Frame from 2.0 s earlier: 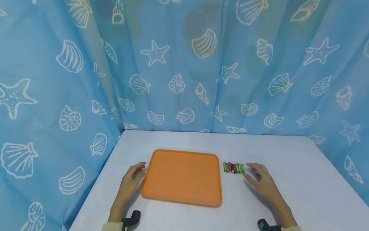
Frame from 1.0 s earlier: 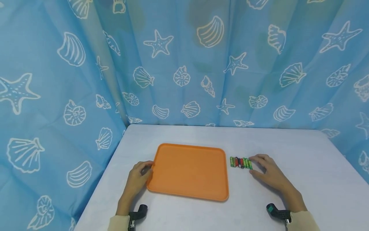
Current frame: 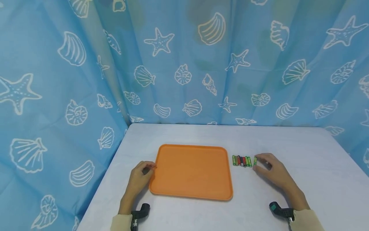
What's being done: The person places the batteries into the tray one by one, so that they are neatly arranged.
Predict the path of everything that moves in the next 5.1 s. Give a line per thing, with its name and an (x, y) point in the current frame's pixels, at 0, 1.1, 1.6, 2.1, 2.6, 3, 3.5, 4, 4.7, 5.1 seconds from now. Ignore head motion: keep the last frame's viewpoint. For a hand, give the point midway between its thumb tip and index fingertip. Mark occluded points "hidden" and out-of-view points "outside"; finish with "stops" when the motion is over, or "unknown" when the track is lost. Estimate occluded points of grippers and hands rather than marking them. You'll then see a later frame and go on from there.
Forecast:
green battery: (255, 162) (225, 160) (216, 158) (207, 158) (199, 158) (189, 156) (184, 156) (176, 154) (169, 158) (165, 163)
right hand: (254, 159) (224, 159) (217, 158) (207, 158) (200, 158) (191, 155) (185, 156) (179, 154) (171, 157) (168, 162)

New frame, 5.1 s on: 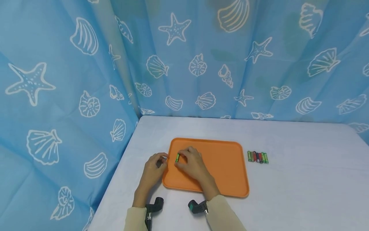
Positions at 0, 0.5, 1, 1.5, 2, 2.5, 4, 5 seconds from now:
right hand: (180, 157) (175, 155) (178, 153) (200, 143) (215, 143) (226, 144) (255, 150) (267, 156)

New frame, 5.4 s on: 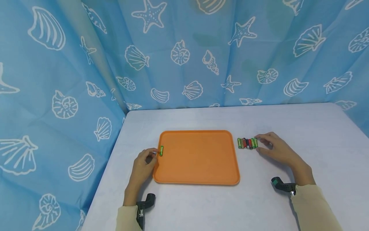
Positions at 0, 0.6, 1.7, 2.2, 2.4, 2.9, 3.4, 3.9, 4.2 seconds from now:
green battery: (256, 143) (258, 141) (236, 136) (228, 139) (225, 139) (219, 141) (208, 144) (196, 149) (190, 150)
right hand: (256, 143) (258, 140) (238, 137) (229, 139) (227, 140) (220, 141) (210, 144) (199, 149) (193, 151)

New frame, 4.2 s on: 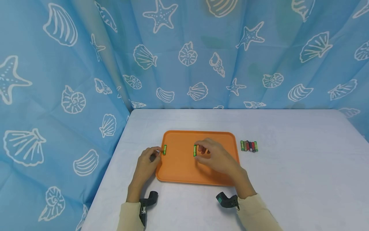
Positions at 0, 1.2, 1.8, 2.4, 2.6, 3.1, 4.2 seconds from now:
green battery: (195, 150) (179, 154) (171, 150) stops
right hand: (198, 151) (182, 154) (175, 150) (173, 149) (173, 149) (182, 133) (215, 135)

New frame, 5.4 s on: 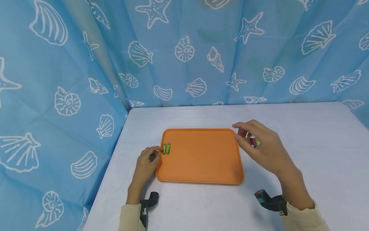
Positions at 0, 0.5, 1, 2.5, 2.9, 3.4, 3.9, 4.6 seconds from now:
right hand: (236, 133) (244, 133) (251, 132) (256, 143) stops

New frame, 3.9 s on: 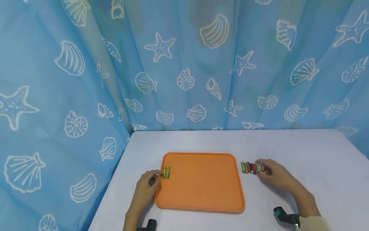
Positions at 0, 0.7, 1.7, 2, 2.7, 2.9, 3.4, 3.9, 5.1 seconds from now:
green battery: (258, 167) (258, 169) (257, 169) (257, 169) (257, 168) (257, 168) (257, 167) (258, 169) (229, 158)
right hand: (256, 167) (256, 167) (256, 168) (256, 167) (255, 166) (256, 166) (255, 166) (257, 167) (229, 158)

